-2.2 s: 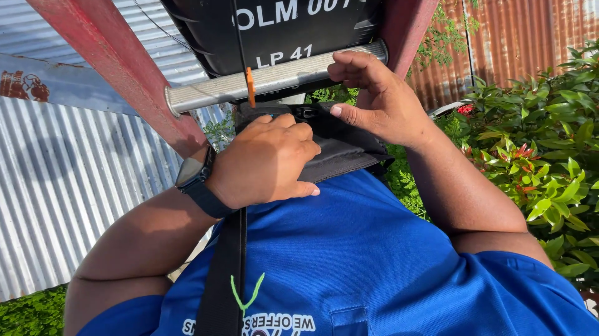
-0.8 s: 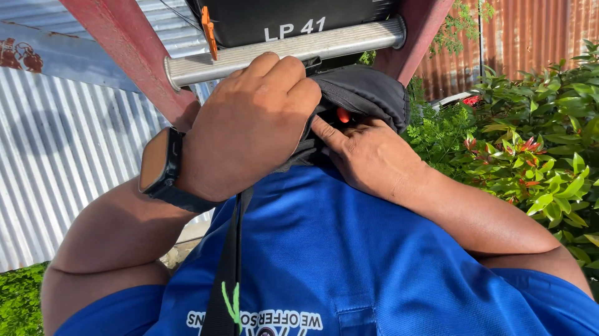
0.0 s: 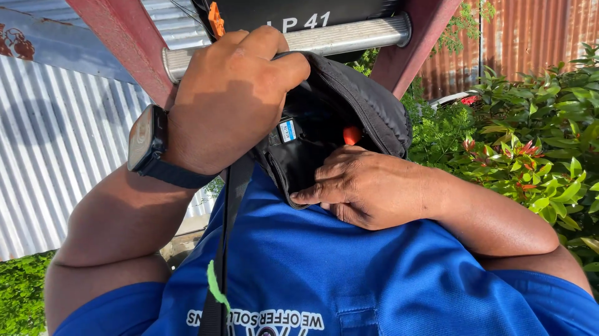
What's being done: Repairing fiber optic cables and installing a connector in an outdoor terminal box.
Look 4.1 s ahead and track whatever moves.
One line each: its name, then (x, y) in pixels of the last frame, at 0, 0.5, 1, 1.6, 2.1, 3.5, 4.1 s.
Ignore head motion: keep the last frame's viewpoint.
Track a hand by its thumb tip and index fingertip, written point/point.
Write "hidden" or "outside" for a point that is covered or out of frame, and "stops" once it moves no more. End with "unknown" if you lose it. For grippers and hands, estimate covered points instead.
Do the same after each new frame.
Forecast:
black fiber cleaver: (288, 133) hidden hidden (314, 134) (321, 143) (312, 111) (333, 106)
left hand: (281, 78)/(290, 75) (288, 84)/(298, 74) (285, 96)/(291, 84) (285, 118)/(296, 110) (299, 176)/(316, 111) (308, 164)/(296, 80) (302, 165)/(296, 87)
right hand: (333, 213)/(294, 202) (303, 152)/(281, 137) (288, 124)/(276, 115) (341, 163)/(329, 106) (347, 158)/(331, 124) (352, 147)/(323, 67) (357, 142)/(371, 14)

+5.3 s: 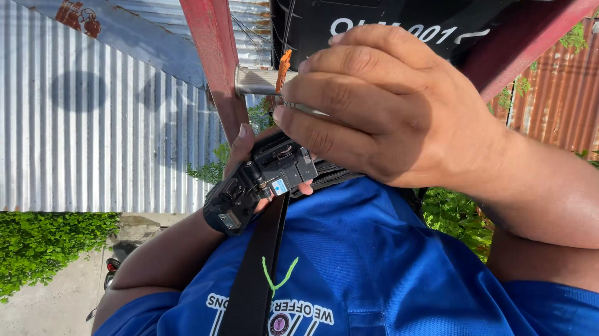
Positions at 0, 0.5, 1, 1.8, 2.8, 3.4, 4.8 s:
black fiber cleaver: (262, 182) (215, 177) (181, 111) (228, 3) (318, 6) outside outside
orange fiber holder: (283, 71) (281, 43) outside outside (374, 21) outside outside
left hand: (238, 125)/(303, 133) (175, 130)/(246, 114) (116, 93)/(169, 38) outside outside outside outside
right hand: (305, 156)/(281, 104) (276, 79)/(285, 57) (344, 93)/(279, 9) (321, 12)/outside (380, 66)/outside outside outside

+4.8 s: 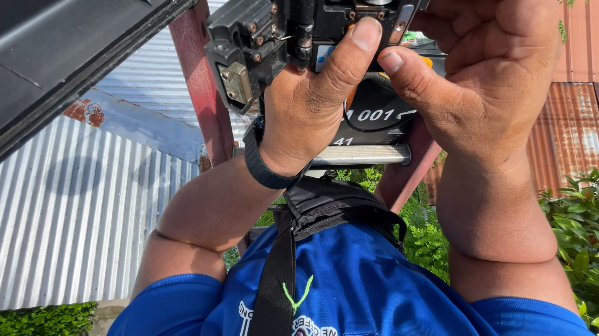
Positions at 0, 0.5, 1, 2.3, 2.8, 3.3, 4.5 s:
black fiber cleaver: (309, 39) (309, 49) (317, 45) (316, 56) (321, 61) (324, 64) (320, 68)
orange fiber holder: (351, 95) (358, 29) hidden hidden hidden hidden hidden
left hand: (363, 41)/(371, 46) (378, 44)/(384, 50) (363, 52)/(373, 60) (350, 81)/(360, 70) (356, 83)/(363, 70) (361, 84)/(367, 73) (359, 88)/(369, 87)
right hand: (385, 55)/outside (392, 83)/(440, 19) (385, 84)/(410, 41) (416, 78)/(369, 49) (412, 82)/(369, 61) (419, 82)/(381, 67) (418, 88)/(421, 70)

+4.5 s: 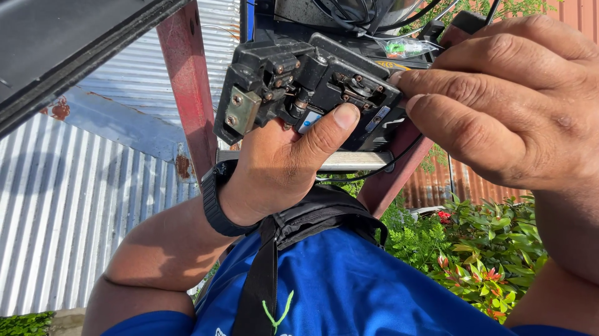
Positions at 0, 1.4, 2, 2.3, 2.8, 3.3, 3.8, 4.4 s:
black fiber cleaver: (307, 89) (307, 93) (305, 92) (303, 92) (304, 89) (358, 124) (460, 198) (389, 252)
orange fiber holder: hidden hidden hidden hidden (320, 167) (353, 152) (338, 136) hidden
left hand: (348, 113)/(358, 109) (347, 115)/(356, 112) (346, 118)/(354, 114) (344, 118)/(351, 112) (345, 117)/(354, 113) (378, 169)/(367, 105) (359, 164)/(342, 130) (348, 151)/(331, 152)
right hand: (409, 115)/(414, 99) (411, 109)/(409, 89) (414, 119)/(409, 89) (409, 116)/(404, 89) (410, 119)/(403, 86) (398, 170)/(378, 77) (437, 240)/(482, 178) (404, 257)/(368, 240)

